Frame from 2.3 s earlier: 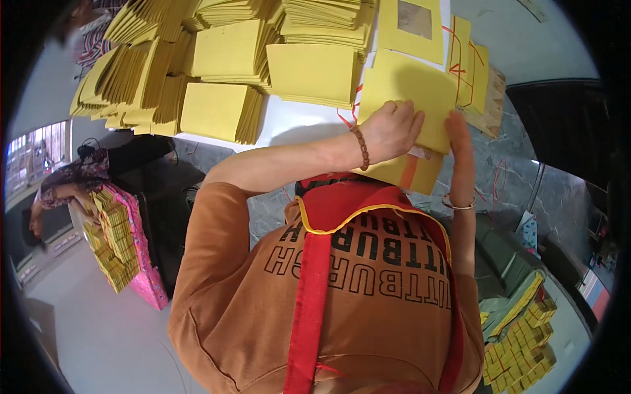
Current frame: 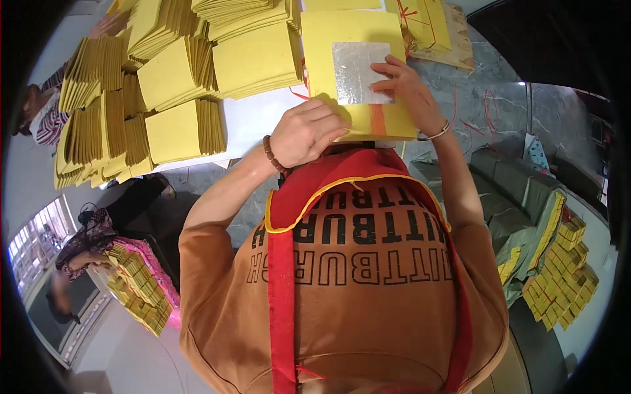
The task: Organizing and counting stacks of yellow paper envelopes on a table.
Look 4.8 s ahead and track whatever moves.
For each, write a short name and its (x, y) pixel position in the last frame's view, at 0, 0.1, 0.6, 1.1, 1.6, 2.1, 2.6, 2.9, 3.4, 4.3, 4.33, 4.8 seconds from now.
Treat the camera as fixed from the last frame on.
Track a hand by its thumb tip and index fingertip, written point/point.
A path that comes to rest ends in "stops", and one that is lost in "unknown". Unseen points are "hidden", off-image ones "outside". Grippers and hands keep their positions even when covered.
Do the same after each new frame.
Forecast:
yellow paper packet with silver foil: (357, 77) (356, 76) (356, 68) (355, 66) (352, 65) (355, 69) (353, 59) (349, 54) (348, 47) (346, 48) (345, 48) (241, 59)
left hand: (342, 134)/(346, 124) (341, 129)/(341, 122) (333, 117)/(335, 118) (333, 115)/(333, 118) (331, 111)/(334, 112) (308, 104)/(326, 83) (315, 83)/(312, 85) (314, 81)/(306, 65) (315, 76)/(295, 44) (366, 98)/(371, 60) (362, 93)/(371, 59) (250, 80)/(257, 52)
right hand: (397, 84)/(374, 87) (407, 77)/(375, 88) (422, 75)/(375, 83) (420, 79)/(376, 84) (386, 104)/(374, 91) (397, 105)/(386, 90) (389, 84)/(386, 73) (386, 72)/(390, 53) (384, 74)/(389, 55) (400, 81)/(397, 55) (412, 72)/(404, 50) (447, 68)/(425, 48)

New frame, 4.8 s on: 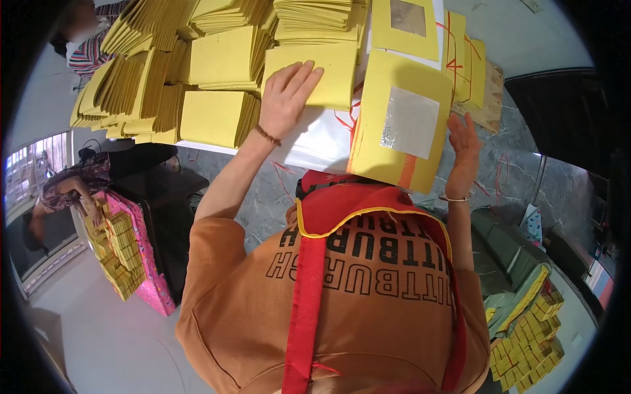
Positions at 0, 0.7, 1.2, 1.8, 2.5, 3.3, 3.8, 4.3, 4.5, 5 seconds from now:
yellow paper packet with silver foil: (401, 120) (401, 120) (401, 120) (401, 121) (400, 115) (401, 113) (402, 117) (403, 103) stops
left hand: (304, 93)/(321, 70) (312, 106)/(330, 71) (325, 106)/(340, 70) (378, 171)/(385, 164) (376, 150)/(377, 152) (378, 145)/(380, 142) (362, 145)/(371, 139) (372, 109)/(374, 108) (369, 109)/(364, 93) (382, 142)/(399, 111)
right hand: (480, 140)/(466, 114) (434, 141)/(434, 127) (411, 149)/(413, 134) (439, 138)/(413, 137) (446, 138)/(413, 138) (418, 152)/(412, 137) (421, 170)/(419, 155) (428, 133)/(438, 111) stops

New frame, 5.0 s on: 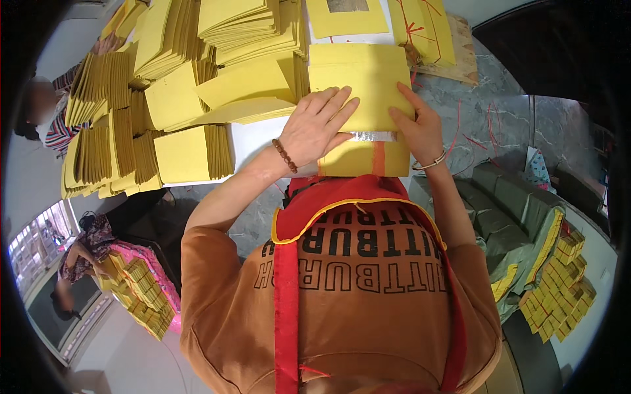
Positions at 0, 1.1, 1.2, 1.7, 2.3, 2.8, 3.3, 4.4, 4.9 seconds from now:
yellow paper packet with silver foil: (246, 94) (246, 94) (246, 94) (237, 102) (254, 83) hidden hidden hidden hidden
yellow paper packet with silver foil: (361, 89) (365, 86) (362, 87) (364, 90) (295, 141) (260, 82) (261, 82) (254, 90) (251, 88)
yellow paper packet with silver foil: (367, 155) (367, 155) (367, 155) (367, 155) (367, 155) (367, 155) (367, 155) (367, 155) (363, 110)
left hand: (349, 135)/(357, 99) (349, 140)/(359, 106) (332, 124)/(355, 100) (349, 119)/(362, 100) (269, 152)/(279, 131) (252, 105)/(260, 78) (257, 103)/(261, 80) (274, 94)/(270, 73) (342, 169)/(357, 139)
right hand: (392, 110)/(397, 87) (270, 180)/(267, 162) (249, 185)/(253, 168) (259, 148)/(256, 142) (298, 87)/(283, 88) (305, 88)/(308, 83) (299, 94)/(292, 85) (399, 98)/(392, 76) (382, 121)/(378, 107)

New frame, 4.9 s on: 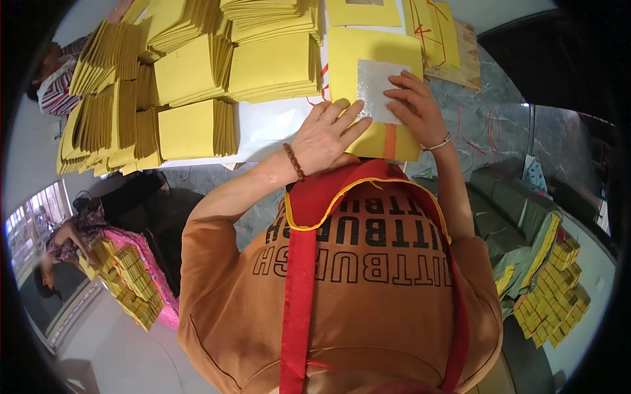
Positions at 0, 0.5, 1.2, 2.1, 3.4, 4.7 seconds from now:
left hand: (351, 152)/(368, 121) (352, 135)/(361, 123) (322, 87)/(321, 71) (331, 101)/(323, 79) (342, 126)/(338, 91) (349, 132)/(349, 134)
right hand: (392, 107)/(389, 94) (435, 92)/(422, 70) (441, 93)/(423, 67) (407, 18)/(381, 30) (410, 130)/(412, 100) (422, 118)/(393, 121)

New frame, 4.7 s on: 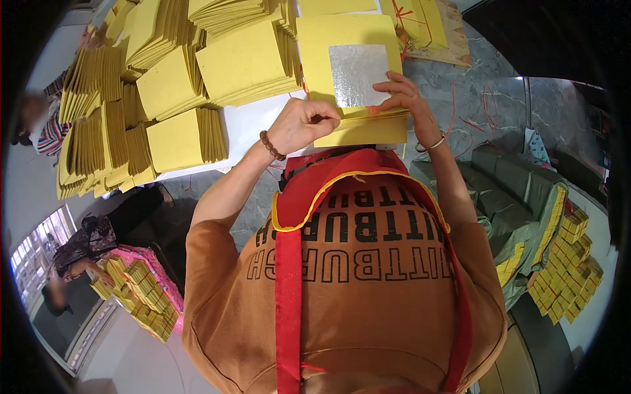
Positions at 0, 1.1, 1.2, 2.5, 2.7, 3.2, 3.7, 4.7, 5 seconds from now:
yellow paper packet with silver foil: (351, 71) (353, 72) (353, 72) (349, 75) (349, 74) (350, 73) (351, 68) (240, 60) (247, 62)
left hand: (333, 123)/(334, 124) (326, 124)/(334, 93) (324, 123)/(333, 82) (318, 85)/(322, 86) (315, 87)/(313, 83) (368, 109)/(367, 74) (365, 120)/(362, 77) (235, 84)/(243, 58) (239, 79)/(251, 57)
right hand: (406, 99)/(379, 105) (390, 112)/(380, 101) (389, 111)/(381, 100) (384, 90)/(385, 71) (383, 89)/(385, 72) (383, 93)/(386, 74) (365, 102)/(365, 68) (401, 78)/(399, 57) (399, 68)/(396, 51)

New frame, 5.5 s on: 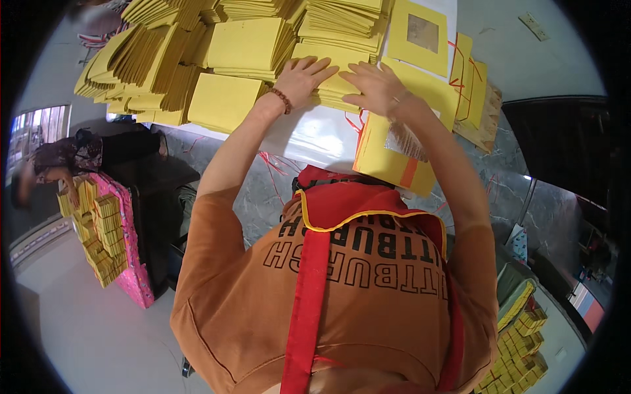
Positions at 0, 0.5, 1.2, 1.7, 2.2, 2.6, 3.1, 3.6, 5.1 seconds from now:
stack of folded yellow papers: (329, 79) (319, 80) (324, 79) (313, 61) (362, 52) (436, 64) (433, 61) (421, 65) (363, 68)
yellow paper packet with silver foil: (330, 69) (320, 70) (325, 70) (315, 59) (361, 55) hidden hidden hidden hidden
left hand: (312, 90)/(334, 70) (293, 93)/(292, 93) (312, 76)/(301, 82) (296, 75)/(264, 74) (327, 75)/(292, 43) (379, 68)/(368, 30) (398, 65)/(380, 31) (384, 54)/(375, 29) (306, 75)/(303, 55)
right hand: (345, 92)/(343, 68) (335, 100)/(337, 72) (343, 103)/(335, 74) (349, 49)/(370, 16) (401, 84)/(408, 56) (458, 94)/(434, 69) unknown

